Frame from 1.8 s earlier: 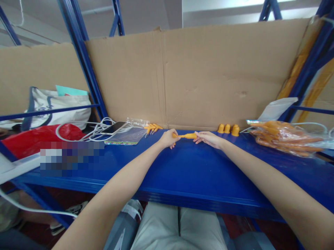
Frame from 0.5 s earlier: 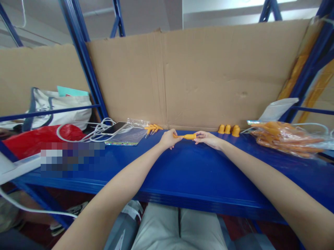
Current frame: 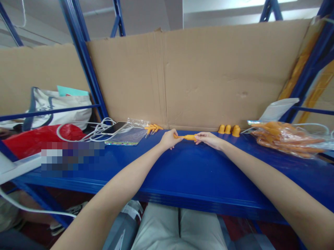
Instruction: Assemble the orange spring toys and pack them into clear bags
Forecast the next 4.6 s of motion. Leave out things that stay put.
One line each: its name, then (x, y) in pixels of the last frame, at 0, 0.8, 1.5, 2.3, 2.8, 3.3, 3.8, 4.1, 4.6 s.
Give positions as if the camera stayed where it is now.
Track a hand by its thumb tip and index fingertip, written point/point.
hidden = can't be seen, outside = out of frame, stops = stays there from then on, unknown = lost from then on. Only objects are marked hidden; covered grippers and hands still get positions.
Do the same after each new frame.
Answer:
right hand: (193, 137)/(193, 137) (192, 132)/(196, 141) (191, 136)/(192, 137) (196, 131)/(197, 137) (196, 132)/(196, 138) (197, 128)/(198, 136) (193, 127)/(196, 136) (196, 130)/(197, 137) (196, 130)/(197, 138)

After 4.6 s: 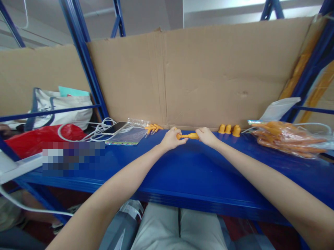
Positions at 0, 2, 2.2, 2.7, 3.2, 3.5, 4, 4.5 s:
orange T-handle with metal spiral: (183, 136) (204, 131) stops
orange plastic cone cap: (194, 136) (209, 134) (210, 135) (210, 135) (210, 135) (210, 135) (210, 135) hidden
orange T-handle with metal spiral: hidden hidden (151, 129) (178, 137) (178, 141) (179, 143) (182, 140) (180, 138)
orange plastic cone cap: (236, 132) (236, 132) (236, 132) (236, 132) (236, 132) (235, 134) (226, 128) (197, 135)
right hand: (196, 130)/(197, 138) (206, 136)/(208, 134) (207, 136)/(209, 132) (212, 129)/(216, 123) (229, 133)/(232, 130) (228, 133)/(230, 132) (224, 129)/(225, 125) (198, 137)/(194, 133)

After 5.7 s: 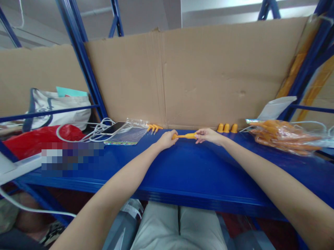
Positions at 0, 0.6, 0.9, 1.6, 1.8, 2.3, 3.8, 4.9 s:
right hand: (193, 137)/(193, 136) (192, 137)/(193, 136) (193, 131)/(197, 140) (193, 134)/(195, 137) (193, 130)/(196, 139) (195, 137)/(195, 133) (193, 130)/(195, 139) (193, 128)/(195, 138)

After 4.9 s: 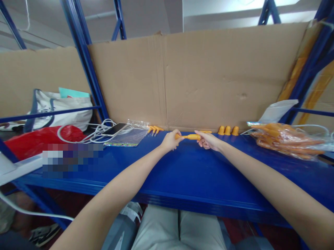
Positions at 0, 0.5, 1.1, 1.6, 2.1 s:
orange T-handle with metal spiral: (182, 137) (180, 137) (180, 137) (180, 137) (187, 133)
left hand: (183, 138)/(181, 137) (181, 138)/(179, 137) (181, 138)/(180, 136) (181, 138)/(180, 136) (176, 139)/(175, 129)
right hand: (194, 130)/(196, 140) (192, 135)/(192, 138) (193, 133)/(193, 139) (193, 132)/(194, 141) (197, 130)/(200, 129)

